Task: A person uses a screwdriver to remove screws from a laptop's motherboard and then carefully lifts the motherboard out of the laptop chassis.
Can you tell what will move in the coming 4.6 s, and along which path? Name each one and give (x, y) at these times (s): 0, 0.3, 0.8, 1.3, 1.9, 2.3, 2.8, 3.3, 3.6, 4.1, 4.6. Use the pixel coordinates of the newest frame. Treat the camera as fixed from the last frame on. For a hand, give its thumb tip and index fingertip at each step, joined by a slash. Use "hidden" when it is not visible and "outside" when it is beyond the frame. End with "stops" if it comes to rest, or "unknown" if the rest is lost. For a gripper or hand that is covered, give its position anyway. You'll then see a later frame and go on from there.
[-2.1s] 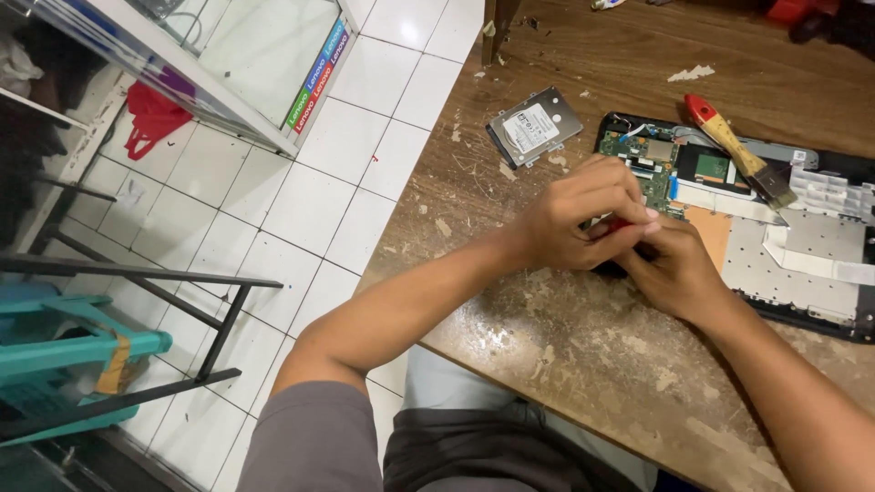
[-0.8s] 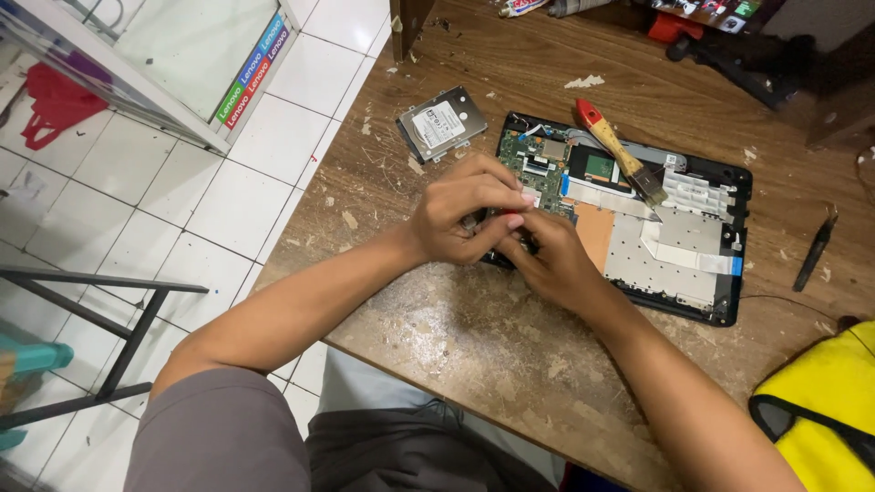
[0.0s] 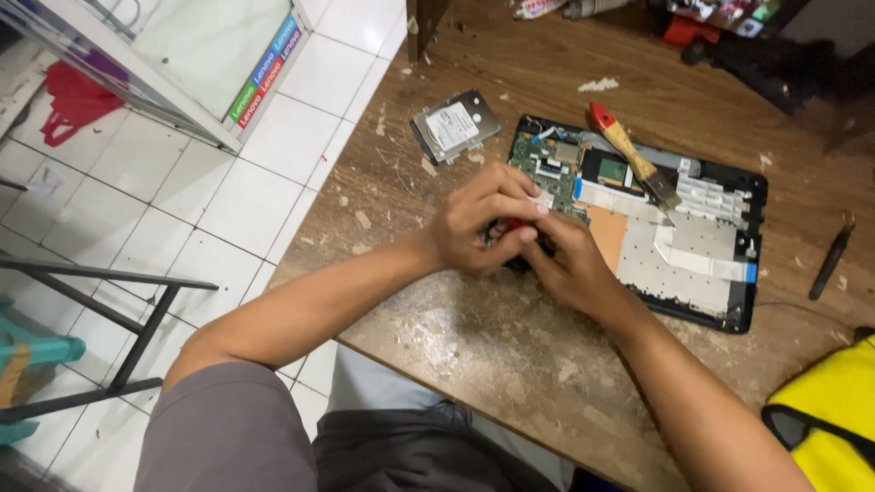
right hand: (506, 234)/(498, 227) (518, 241)/(515, 230) (513, 240)/(507, 228) (513, 242)/(510, 243) (515, 240)/(510, 241) (506, 233)/(502, 243) (512, 234)/(501, 240) (515, 233)/(498, 228) (509, 240)/(508, 224) (506, 237)/(504, 224) (510, 233)/(493, 232)

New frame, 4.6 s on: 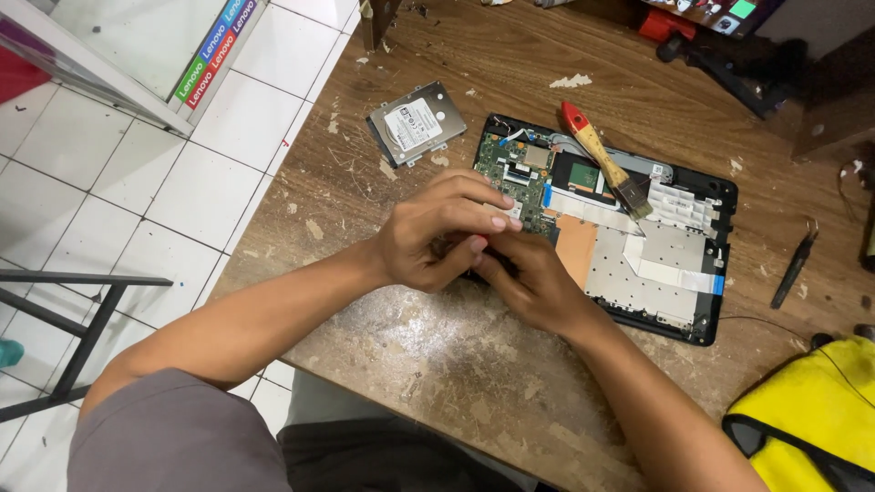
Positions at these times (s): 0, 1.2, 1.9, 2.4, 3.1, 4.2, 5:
left hand: (488, 241)/(508, 227) (490, 239)/(502, 226) (496, 243)/(507, 230) (498, 247)/(509, 236) (492, 250)/(515, 236) (494, 252)/(520, 231) (506, 249)/(517, 231)
right hand: (471, 252)/(453, 250) (466, 251)/(475, 251) (470, 251)/(472, 244) (474, 248)/(477, 244) (477, 246)/(469, 247) (477, 246)/(464, 249) (476, 241)/(473, 246)

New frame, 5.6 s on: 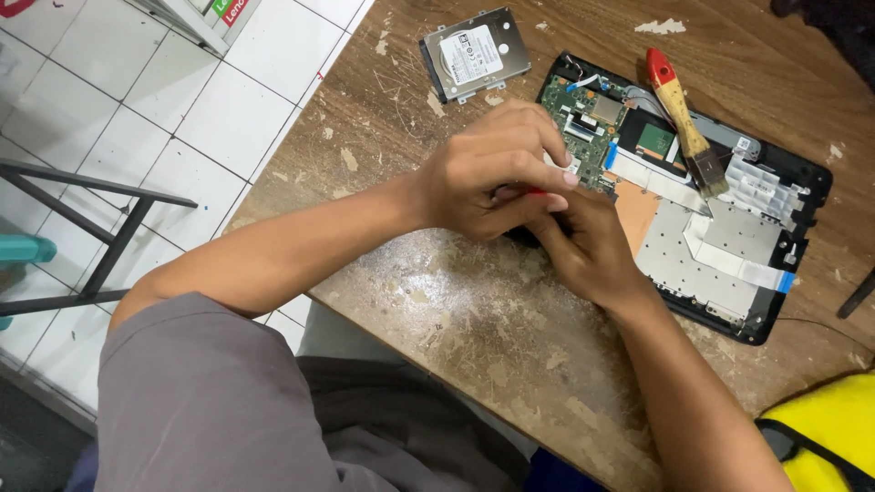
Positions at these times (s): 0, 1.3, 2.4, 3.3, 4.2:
red-handled screwdriver: (536, 193) (553, 180) (540, 176) (545, 192) (540, 190)
left hand: (563, 203)/(573, 190) (548, 188)/(586, 169) (545, 195)/(584, 170) (566, 210)/(574, 191) (552, 200)/(569, 181)
right hand: (518, 200)/(505, 205) (526, 200)/(544, 217) (524, 199)/(518, 206) (521, 201)/(519, 207) (506, 205)/(502, 201)

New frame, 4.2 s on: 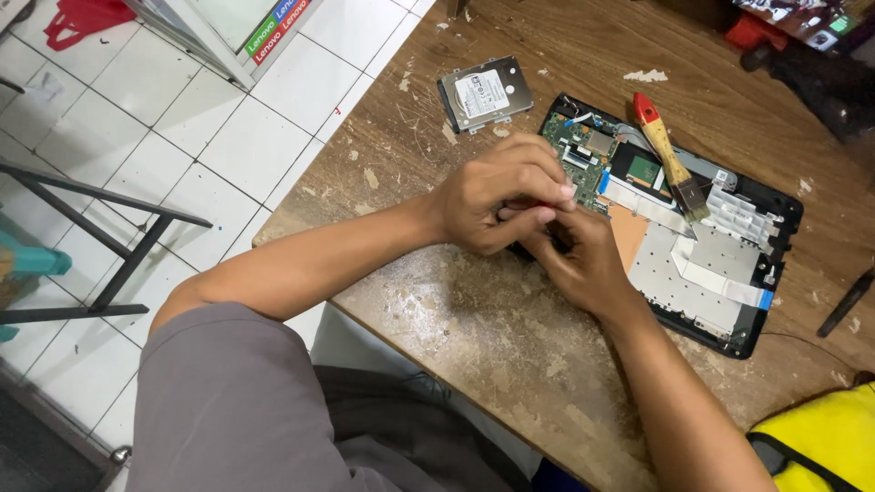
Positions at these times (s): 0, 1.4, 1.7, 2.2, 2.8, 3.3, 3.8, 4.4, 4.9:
right hand: (511, 221)/(508, 218) (520, 216)/(517, 233) (520, 212)/(516, 225) (522, 214)/(512, 215) (523, 211)/(521, 222) (520, 215)/(510, 219) (520, 216)/(512, 232) (525, 221)/(527, 223) (524, 227)/(530, 221)

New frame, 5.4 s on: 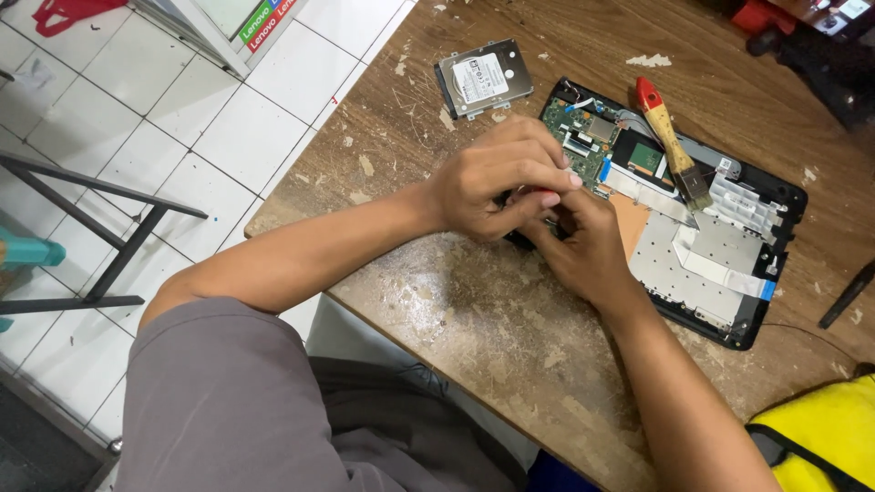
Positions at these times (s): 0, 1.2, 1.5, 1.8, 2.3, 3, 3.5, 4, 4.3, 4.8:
red-handled screwdriver: hidden (538, 181) (541, 177) (541, 181) (538, 178) (548, 185) (542, 181) (593, 175) (602, 174) (594, 178)
left hand: (554, 198)/(575, 187) (558, 192)/(560, 177) (540, 190)/(578, 171) (560, 199)/(544, 185) (556, 195)/(547, 190) (561, 209)/(568, 182) (559, 199)/(554, 183) (550, 195)/(520, 197) (542, 217)/(507, 215) (552, 213)/(526, 205)
right hand: (520, 216)/(528, 208) (515, 216)/(527, 214) (519, 212)/(511, 217) (512, 215)/(520, 213) (513, 215)/(522, 217) (511, 202)/(513, 211) (512, 209)/(518, 207) (551, 192)/(565, 178) (568, 182)/(581, 173) (561, 186)/(577, 177)

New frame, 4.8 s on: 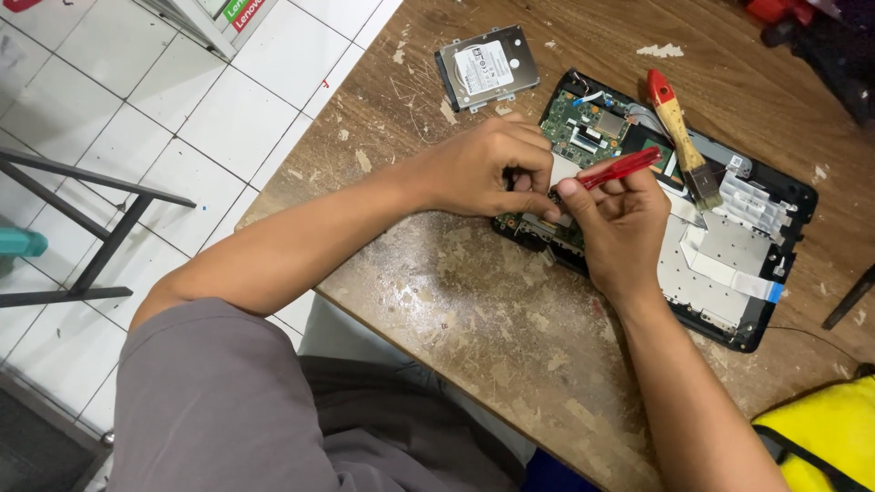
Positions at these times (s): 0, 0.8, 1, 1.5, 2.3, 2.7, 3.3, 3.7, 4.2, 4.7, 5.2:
red-handled screwdriver: (606, 174) (593, 161) (580, 117) (535, 100) (521, 85) (502, 75) (500, 81) (502, 84) (510, 87) (495, 79) (448, 30)
green laptop motherboard: (567, 157) (567, 157) (567, 157) (563, 163) (578, 160) (584, 154) (583, 154) (585, 154) (581, 169) (570, 153) (516, 106)
left hand: (563, 211)/(535, 202) (569, 189)/(575, 159) (552, 151)/(573, 136) (522, 144)/(527, 147) (520, 143)/(514, 126) (526, 139)/(504, 112) (533, 149)/(503, 119) (537, 151)/(509, 118) (529, 164)/(512, 124) (531, 139)/(500, 112) (493, 68)/(464, 59)
right hand: (570, 182)/(588, 173) (592, 172)/(568, 172) (604, 178)/(607, 166) (575, 260)/(599, 183) (574, 250)/(606, 187) (576, 247)/(606, 195) (573, 256)/(605, 209) (571, 261)/(605, 218) (563, 277)/(599, 237) (557, 262)/(600, 222) (544, 260)/(559, 230)

